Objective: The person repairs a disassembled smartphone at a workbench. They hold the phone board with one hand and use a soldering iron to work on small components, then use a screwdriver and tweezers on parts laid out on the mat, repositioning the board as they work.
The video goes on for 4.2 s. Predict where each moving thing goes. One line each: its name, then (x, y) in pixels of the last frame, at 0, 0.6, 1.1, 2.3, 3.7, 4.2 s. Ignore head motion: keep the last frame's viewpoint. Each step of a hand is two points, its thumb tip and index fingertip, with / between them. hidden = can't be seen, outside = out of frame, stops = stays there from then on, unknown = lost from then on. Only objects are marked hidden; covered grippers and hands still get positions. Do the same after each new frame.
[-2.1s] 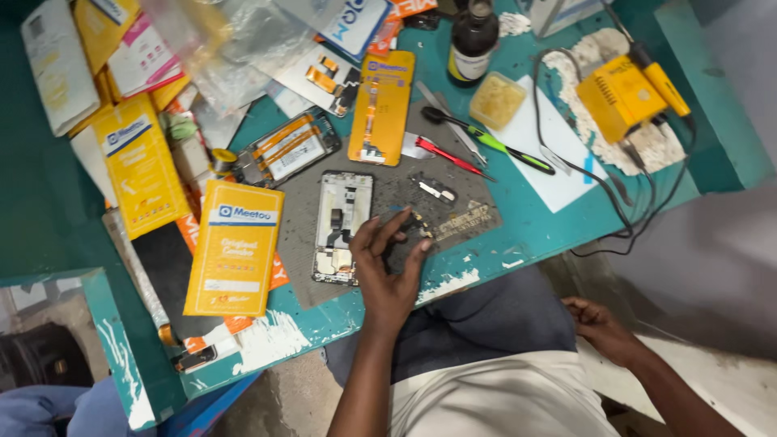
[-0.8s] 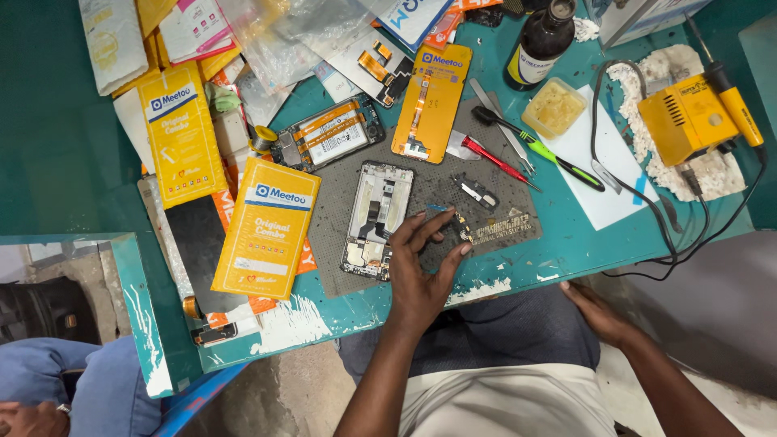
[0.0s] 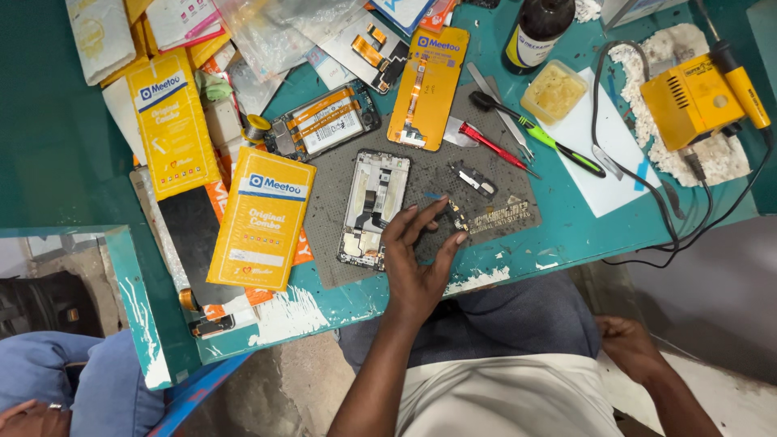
yellow-handled soldering iron: (733, 72) (733, 72) (758, 66) (615, 286) (615, 252) (575, 307)
small circuit board with blue tab: (458, 215) (459, 196) (476, 195) (471, 200) (471, 200) (477, 198)
left hand: (461, 236)/(418, 211) (469, 208)/(456, 193) (504, 217)/(488, 205) (620, 288)/(614, 288) (493, 302)/(474, 202) (484, 287)/(476, 192)
right hand: (578, 331)/(570, 315) (613, 282)/(609, 274) outside (669, 359)/(648, 299) (635, 218)/(600, 206) (550, 236)/(569, 227)

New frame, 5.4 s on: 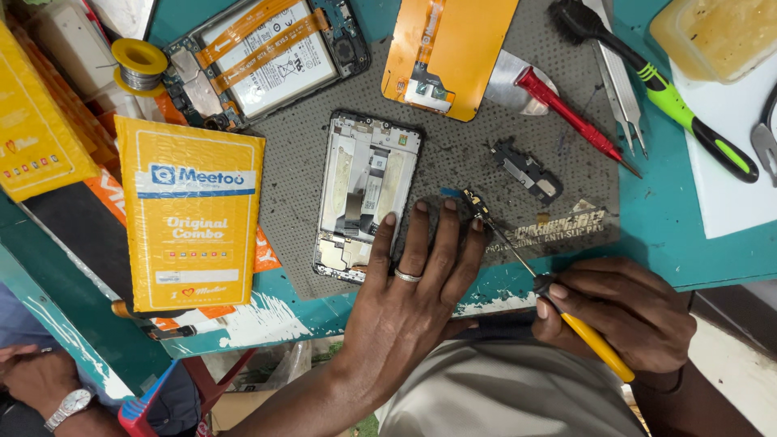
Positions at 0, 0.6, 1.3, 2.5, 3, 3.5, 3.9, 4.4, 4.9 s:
yellow-handled soldering iron: (562, 313) (564, 314) (556, 310) (557, 315) (608, 324) (634, 325) (616, 336) (603, 317) (592, 314)
small circuit board with blue tab: (476, 204) (476, 202) (477, 202) (477, 202) (480, 208) (492, 219) (489, 220) (489, 214) (486, 214)
left hand: (472, 331)/(476, 224) (470, 331)/(472, 223) (468, 329)/(475, 222) (470, 330)/(476, 221) (510, 309)/(474, 219) (476, 244)/(481, 191) (505, 324)/(469, 248) (501, 322)/(479, 244) (500, 324)/(479, 246)
right hand: (543, 289)/(558, 281) (544, 288)/(559, 281) (542, 288)/(553, 279) (541, 292)/(554, 287) (580, 299)/(614, 297) (605, 298)/(639, 294) (586, 304)/(610, 301) (578, 287)/(592, 285) (569, 287)/(581, 284)

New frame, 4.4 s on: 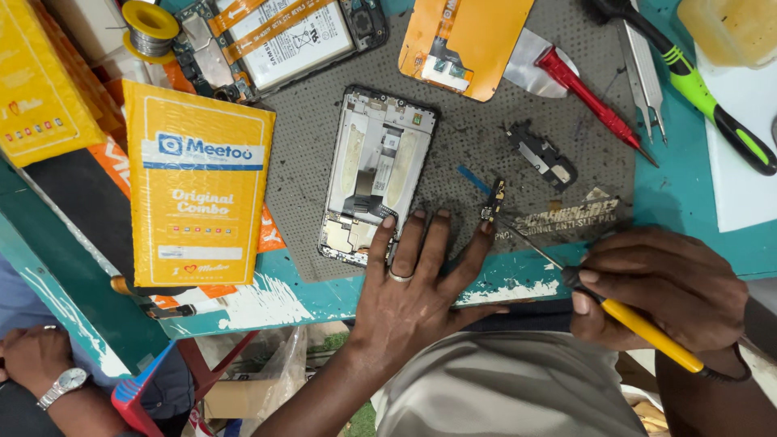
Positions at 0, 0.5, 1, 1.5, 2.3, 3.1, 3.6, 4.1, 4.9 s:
yellow-handled soldering iron: (605, 303) (594, 301) (596, 301) (594, 299) (592, 300) (590, 299) (591, 299) (589, 300) outside
right hand: (581, 274)/(596, 272) (572, 273)/(585, 270) (573, 270)/(588, 271) (569, 272)/(586, 270) (569, 273)/(585, 269) (565, 273)/(585, 269) (566, 274)/(584, 269) (566, 274)/(583, 271) outside

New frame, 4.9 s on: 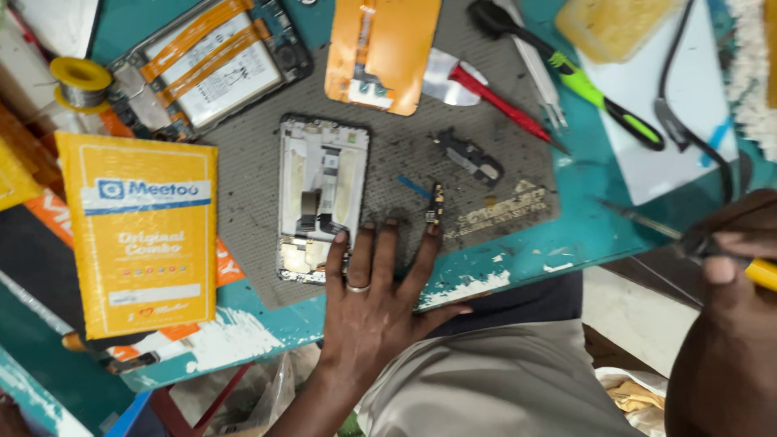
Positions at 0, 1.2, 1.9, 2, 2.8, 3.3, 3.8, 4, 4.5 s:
yellow-handled soldering iron: (741, 265) (680, 253) (726, 251) (721, 255) (662, 264) (671, 256) (684, 240) (689, 244) (739, 222)
left hand: (468, 306)/(433, 230) (459, 314)/(420, 236) stops
right hand: (705, 253)/(712, 239) (640, 243)/(661, 229) (708, 234)/(711, 231) (698, 239)/(706, 235) (636, 249)/(656, 246) (645, 244)/(664, 238) (655, 237)/(669, 222) (662, 242)/(674, 229) (746, 227)/(718, 221)

